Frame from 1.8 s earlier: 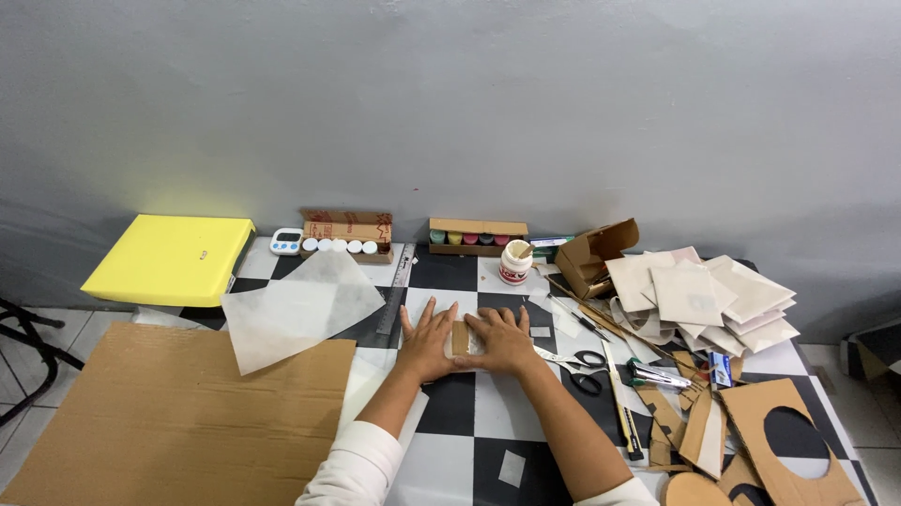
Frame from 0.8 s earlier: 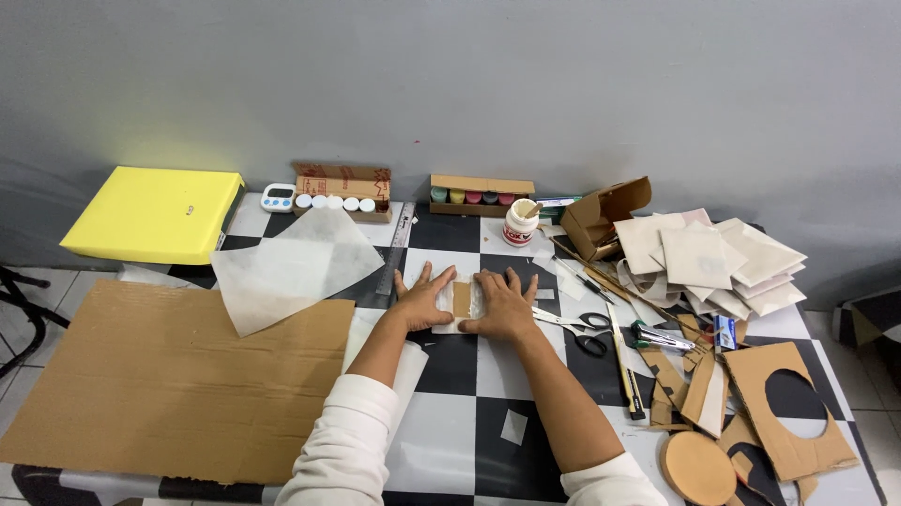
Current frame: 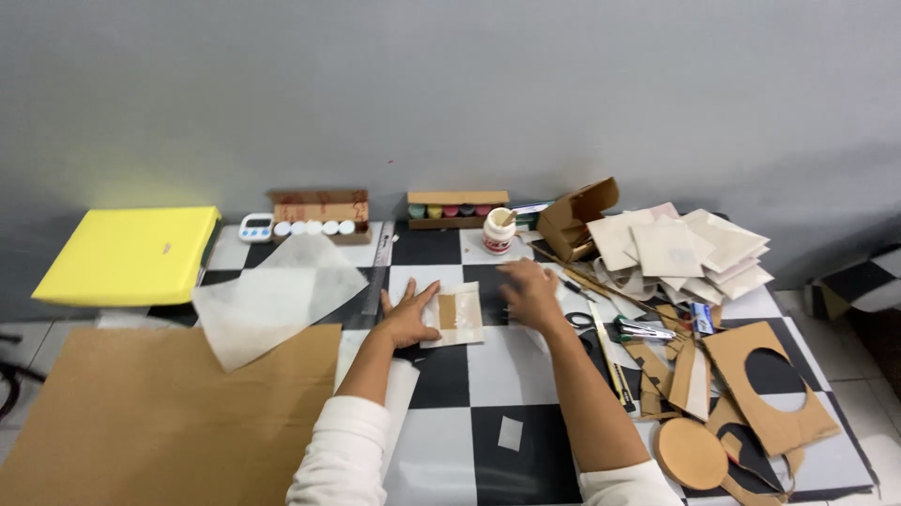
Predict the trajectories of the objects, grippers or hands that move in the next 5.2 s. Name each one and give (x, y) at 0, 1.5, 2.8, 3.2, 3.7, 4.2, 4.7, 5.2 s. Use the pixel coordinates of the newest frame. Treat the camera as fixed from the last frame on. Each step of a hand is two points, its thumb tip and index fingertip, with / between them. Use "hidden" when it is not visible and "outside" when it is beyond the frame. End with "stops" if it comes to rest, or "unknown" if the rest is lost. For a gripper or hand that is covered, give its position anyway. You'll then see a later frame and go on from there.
paper-wrapped cardboard square: (450, 312) (443, 316) (433, 291) (434, 291) (434, 293) (434, 292) (439, 302) (432, 293)
clear plastic ruler: (379, 270) (396, 276) (470, 305) (469, 305) (468, 306) (466, 311) (497, 306) (504, 300)
left hand: (438, 336)/(437, 282) (442, 336)/(442, 290) (451, 320)/(414, 284) (451, 320)/(417, 290) (451, 318)/(418, 291) (451, 318)/(417, 291) (424, 328)/(426, 277) (407, 313)/(417, 290)
right hand: (503, 287)/(499, 270) (397, 269)/(388, 270) (477, 310)/(467, 298) (476, 314)/(466, 300) (478, 312)/(468, 302) (474, 315)/(464, 309) (492, 300)/(489, 285) (506, 298)/(500, 290)

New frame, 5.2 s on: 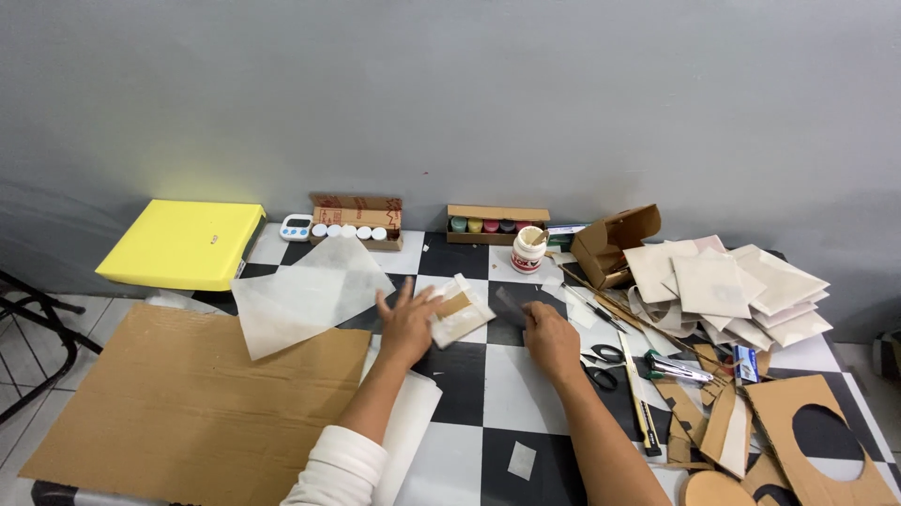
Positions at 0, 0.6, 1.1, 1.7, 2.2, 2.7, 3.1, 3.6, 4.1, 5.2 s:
paper-wrapped cardboard square: (455, 306) (470, 327) (473, 329) (475, 332) (474, 330) (473, 329) (474, 329) (474, 329) (471, 341) (472, 344)
clear plastic ruler: (527, 322) (532, 328) (559, 341) (575, 357) (570, 357) (566, 355) (577, 352) (574, 337) (559, 320) (559, 320)
left hand: (428, 325)/(440, 302) (465, 332)/(449, 299) (477, 353)/(456, 307) (480, 355)/(458, 307) (478, 353)/(457, 306) (478, 353)/(457, 306) (475, 353)/(455, 295) (451, 331)/(437, 325) (443, 317)/(441, 316) (464, 321)/(457, 304)
right hand: (529, 319)/(524, 311) (518, 325)/(513, 312) (560, 331)/(561, 327) (515, 334)/(506, 323) (508, 335)/(501, 324) (506, 336)/(497, 326) (518, 326)/(513, 319) (516, 323)/(504, 296) (510, 332)/(500, 316) (531, 234)/(533, 229)

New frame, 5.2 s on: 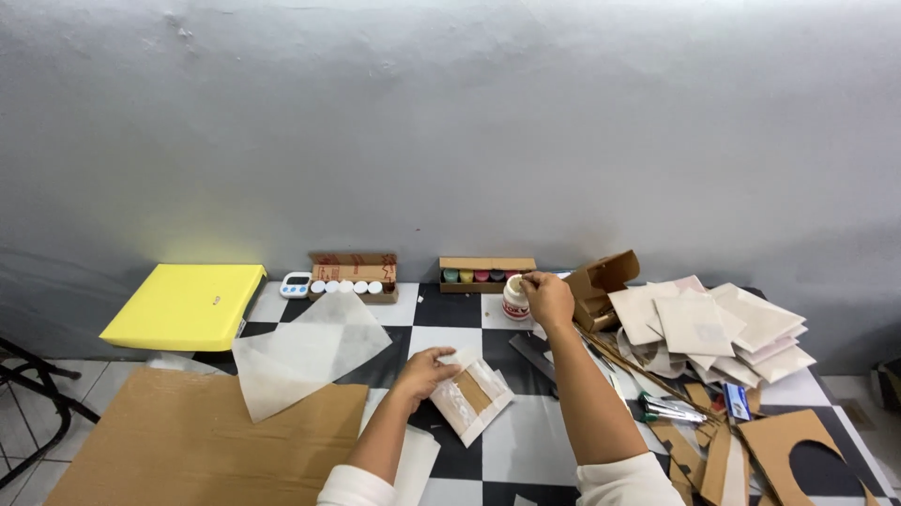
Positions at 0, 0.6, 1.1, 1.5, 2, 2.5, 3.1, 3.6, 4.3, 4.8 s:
paper-wrapped cardboard square: (472, 395) (461, 322) (458, 315) (454, 311) (457, 311) (462, 311) (467, 314) (474, 318) (478, 323) (482, 323)
wooden glue spreader stick: (527, 282) (547, 283) (474, 334) (469, 337) (473, 339) (470, 349) (471, 345) (478, 343) stops
left hand: (462, 371)/(455, 355) (441, 339)/(435, 332) (443, 340)/(438, 326) (440, 336)/(438, 321) (443, 338)/(440, 321) (446, 338)/(444, 321) (447, 339)/(447, 323) (453, 342)/(453, 327) stops
right hand: (522, 283)/(524, 278) (576, 290)/(576, 286) (500, 349)/(499, 342) (497, 352)/(495, 345) (501, 351)/(498, 345) (486, 361)/(488, 346) (490, 360)/(484, 351) (500, 353)/(492, 344) (506, 353)/(497, 347) (495, 352)/(492, 346)

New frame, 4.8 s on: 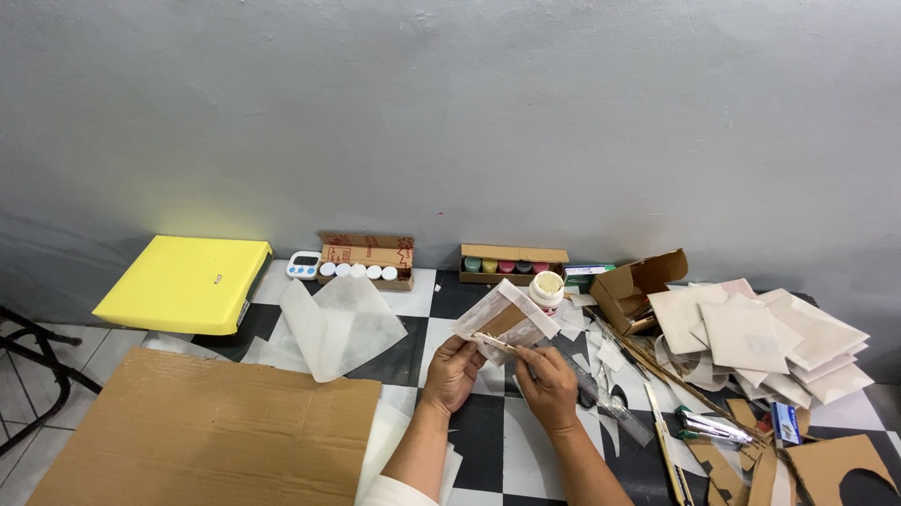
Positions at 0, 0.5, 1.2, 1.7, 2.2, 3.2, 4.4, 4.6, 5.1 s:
paper-wrapped cardboard square: (504, 320) (494, 314) (496, 318) (501, 321) (502, 320) (507, 361) (507, 358) (508, 362) (513, 371)
wooden glue spreader stick: (501, 346) (504, 346) (504, 346) (499, 340) (499, 338) (512, 351) (532, 342) (531, 343) (553, 281)
left hand: (475, 343)/(479, 325) (470, 339)/(470, 320) (470, 337)/(472, 322) (473, 338)/(475, 324) (474, 339)/(475, 325) (477, 341)/(481, 330) (476, 343)/(477, 332) (480, 347)/(478, 333) (484, 352)/(486, 343)
right hand: (519, 356)/(517, 349) (526, 355)/(522, 350) (519, 357)/(513, 350) (514, 354)/(512, 347) (516, 354)/(514, 347) (531, 356)/(527, 355) (554, 351)/(550, 347) (555, 351)/(550, 347) (562, 288)/(561, 284)

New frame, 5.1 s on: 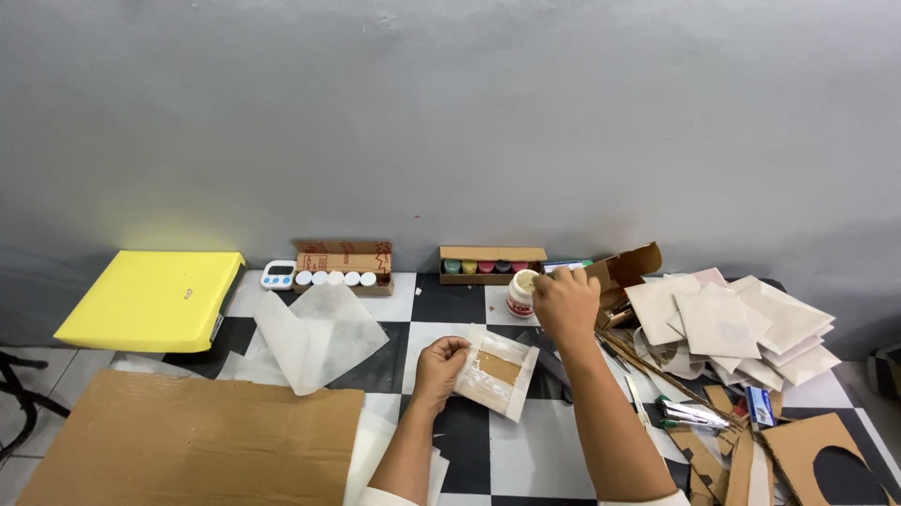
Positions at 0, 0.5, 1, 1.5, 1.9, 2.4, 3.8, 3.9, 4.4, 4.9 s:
paper-wrapped cardboard square: (497, 371) (504, 413) (495, 396) (495, 403) (497, 402) (491, 395) (491, 364) (490, 339) (487, 346) (487, 353)
left hand: (467, 353)/(469, 345) (486, 380)/(483, 338) (487, 368)/(460, 315) (485, 371)/(466, 320) (483, 370)/(466, 321) (478, 366)/(462, 321) (438, 333)/(437, 317) (440, 331)/(444, 320) (462, 342)/(465, 347) (462, 337)/(468, 347)
right hand: (542, 286)/(540, 283) (505, 367)/(501, 363) (492, 366)/(496, 342) (494, 378)/(498, 349) (495, 377)/(497, 350) (497, 369)/(498, 344) (518, 343)/(525, 325) (520, 342)/(531, 322) (505, 351)/(513, 327) (506, 356)/(513, 328)

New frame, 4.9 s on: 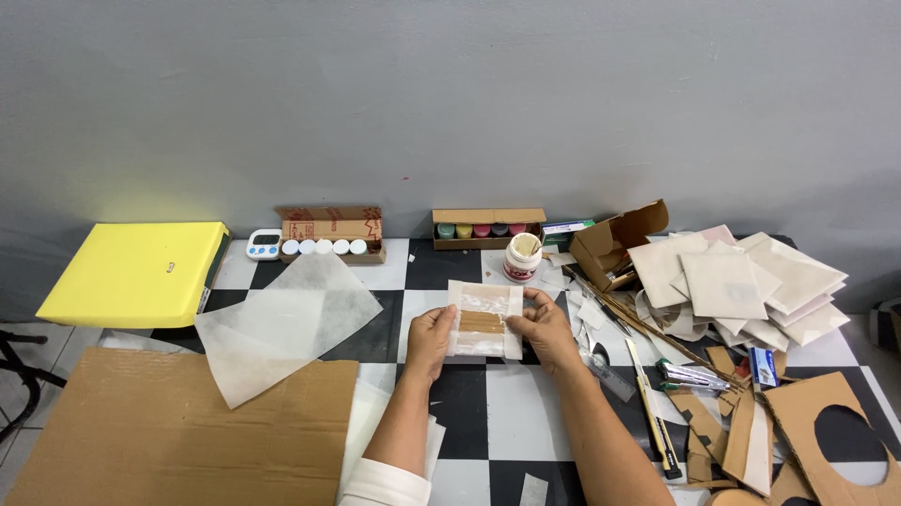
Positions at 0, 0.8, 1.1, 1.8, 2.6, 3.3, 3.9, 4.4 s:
paper-wrapped cardboard square: (483, 320) (486, 341) (481, 341) (481, 329) (477, 321) (462, 309) (468, 322) (480, 344)
wooden glue spreader stick: (536, 246) (536, 246) (538, 241) (503, 292) (482, 299) (455, 305) (459, 309) (478, 310)
left hand: (456, 304)/(463, 315) (451, 308)/(459, 309) (448, 309)/(456, 307) (443, 303)/(452, 297) (442, 300)/(449, 292) (426, 299)/(428, 282) (434, 299)/(437, 289) (456, 306)/(457, 299)
right hand: (503, 323)/(510, 293) (533, 294)/(540, 279) (530, 251)/(544, 224) (521, 295)/(520, 287) (501, 304)/(493, 291) (475, 316)/(472, 310) (484, 321)/(478, 313) (505, 313)/(496, 310)

